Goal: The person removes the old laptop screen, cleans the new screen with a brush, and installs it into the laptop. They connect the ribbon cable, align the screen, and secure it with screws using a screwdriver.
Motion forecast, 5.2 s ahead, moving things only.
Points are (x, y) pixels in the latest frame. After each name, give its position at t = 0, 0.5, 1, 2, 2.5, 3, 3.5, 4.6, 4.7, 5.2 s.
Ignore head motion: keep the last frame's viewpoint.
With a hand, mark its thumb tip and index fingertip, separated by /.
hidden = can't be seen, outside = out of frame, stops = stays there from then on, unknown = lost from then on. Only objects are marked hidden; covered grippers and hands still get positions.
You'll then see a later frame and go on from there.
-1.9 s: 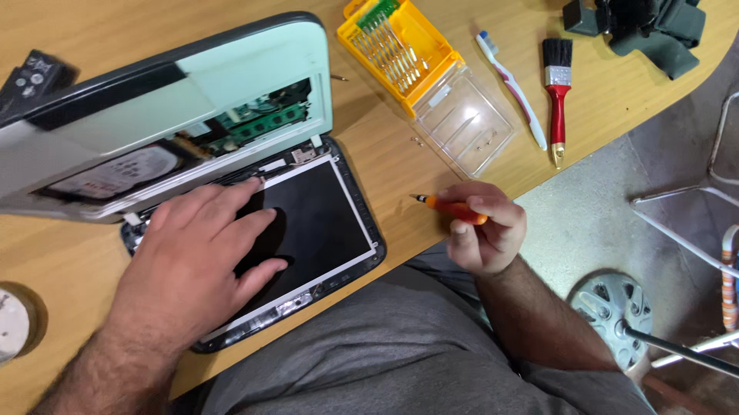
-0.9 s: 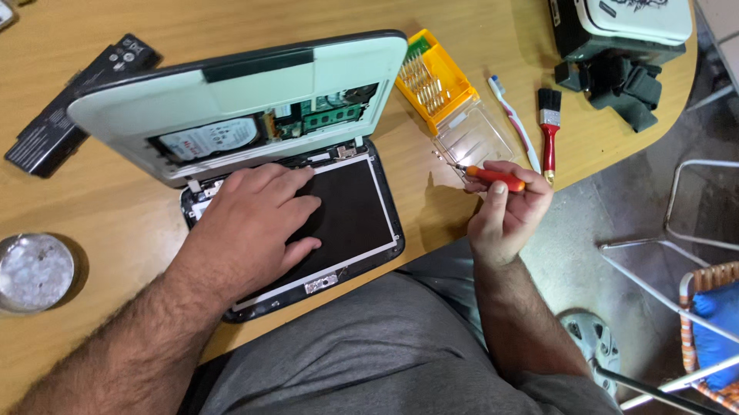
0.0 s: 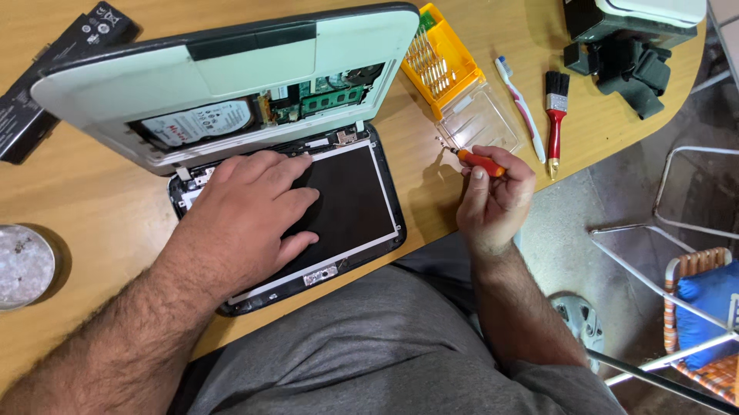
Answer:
orange and red screwdriver: (475, 160) (488, 165) (485, 159) (492, 148) (489, 149) (466, 183) (411, 219) (394, 257) (393, 260) (400, 253)
tiny silver screw: hidden hidden hidden (442, 146) (439, 151) (409, 199) (342, 238) (339, 250) (340, 251) (348, 246)
left hand: (307, 243)/(308, 203) (308, 246)/(309, 205) (310, 245)/(309, 205) (309, 246)/(308, 205) (310, 247)/(307, 205) (337, 245)/(339, 209) (348, 253)/(348, 226) (342, 248)/(338, 250) (343, 249)/(338, 250) (351, 267)/(352, 235)
right hand: (482, 169)/(496, 155) (501, 170)/(514, 161) (496, 168)/(511, 156) (507, 149)/(521, 140) (505, 151)/(519, 140) (498, 182)/(497, 163) (443, 225)/(447, 200) (404, 277)/(420, 250) (398, 282)/(421, 254) (417, 269)/(434, 251)

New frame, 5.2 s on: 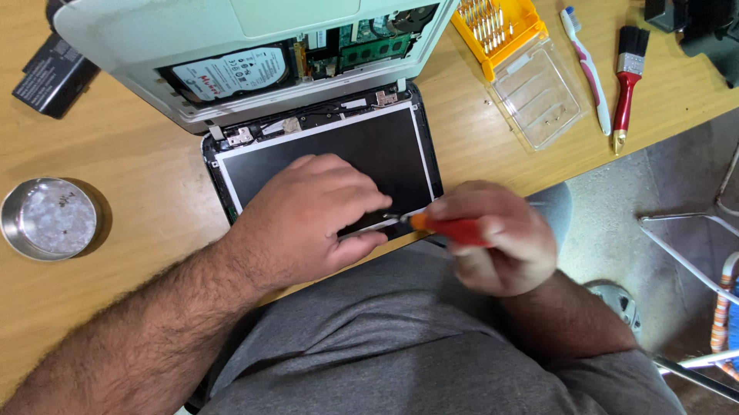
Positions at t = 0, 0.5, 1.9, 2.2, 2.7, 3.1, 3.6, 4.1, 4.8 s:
orange and red screwdriver: (443, 226) (495, 204) (472, 204) (466, 202) (468, 200) (470, 199) (466, 197) (466, 204) (459, 207)
tiny silver screw: (386, 216) (444, 201) stops
left hand: (384, 239)/(387, 206) (375, 267)/(396, 218) (378, 252)/(394, 218) stops
right hand: (460, 245)/(486, 226) (498, 216)/(530, 197) (468, 214)/(487, 194) (456, 214)/(483, 199) (468, 219)/(487, 212) (468, 209)/(495, 209) (463, 212)/(480, 209) (443, 221)/(483, 215) (441, 217)/(478, 219)

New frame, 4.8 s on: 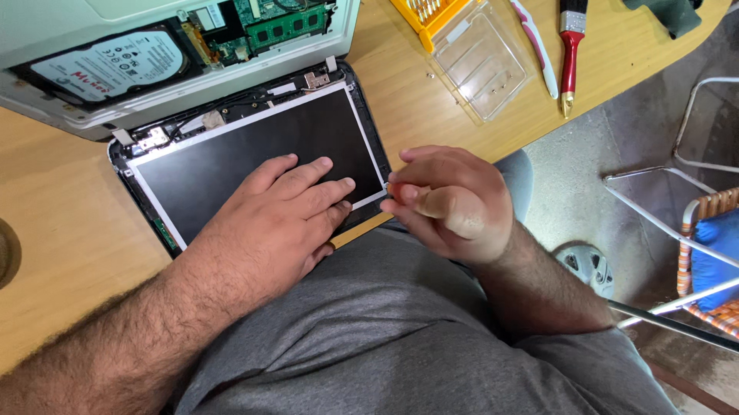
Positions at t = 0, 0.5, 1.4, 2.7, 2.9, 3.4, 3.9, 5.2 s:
orange and red screwdriver: (400, 190) (417, 189) (463, 149) (524, 91) (507, 91) (461, 146) (361, 210) (335, 247)
tiny silver screw: hidden hidden hidden hidden (465, 100) (390, 172) (294, 228) (270, 262)
left hand: (329, 247)/(347, 208) (327, 248)/(345, 210) (364, 239)/(379, 186) (370, 192)/(387, 190) (374, 193)/(389, 184) (344, 216)/(347, 181) (316, 236)/(316, 229) (307, 288)/(303, 205)
right hand: (384, 203)/(418, 201) (426, 206)/(448, 191) (472, 159)/(501, 133) (535, 96)/(569, 84) (513, 95)/(543, 83) (493, 150)/(522, 127) (385, 224)/(428, 190) (361, 271)/(389, 232)

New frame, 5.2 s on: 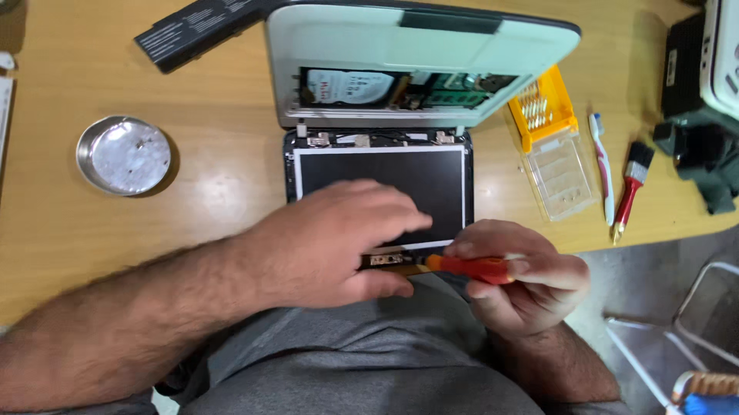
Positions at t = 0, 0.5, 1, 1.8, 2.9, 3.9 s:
orange and red screwdriver: (462, 266) (357, 172) (302, 147) (300, 148) (292, 152) (294, 160)
tiny silver screw: (403, 259) (296, 177) (258, 158) (264, 160) stops
left hand: (410, 293)/(424, 228) (312, 275)/(298, 220) (285, 243)/(281, 217) (268, 235)/(279, 220) (273, 238)/(286, 222) (276, 238)/(289, 221)
right hand: (475, 292)/(518, 269) (379, 191)/(410, 163) (316, 156)/(336, 133) (312, 150)/(328, 130) (304, 156)/(316, 147) (297, 167)/(313, 161)

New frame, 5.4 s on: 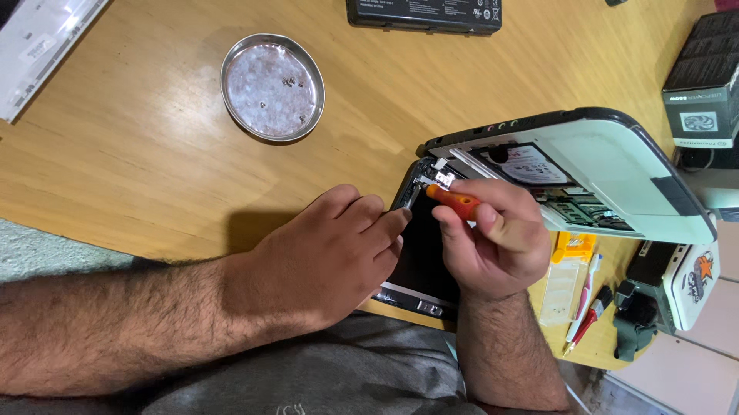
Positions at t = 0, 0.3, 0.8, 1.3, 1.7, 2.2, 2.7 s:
orange and red screwdriver: (453, 201) (462, 192) (459, 189) (463, 195) outside (630, 313) (613, 305)
left hand: (386, 261)/(393, 244) (385, 256)/(391, 242) (384, 258)/(389, 243) (392, 271)/(396, 247) (392, 296)/(412, 253) (383, 284)/(397, 247) (376, 276)/(388, 239)
right hand: (440, 210)/(483, 215) (456, 197)/(503, 200) (451, 191)/(495, 183) (452, 195)/(492, 190) outside (626, 309)/(652, 321) (607, 300)/(633, 307)

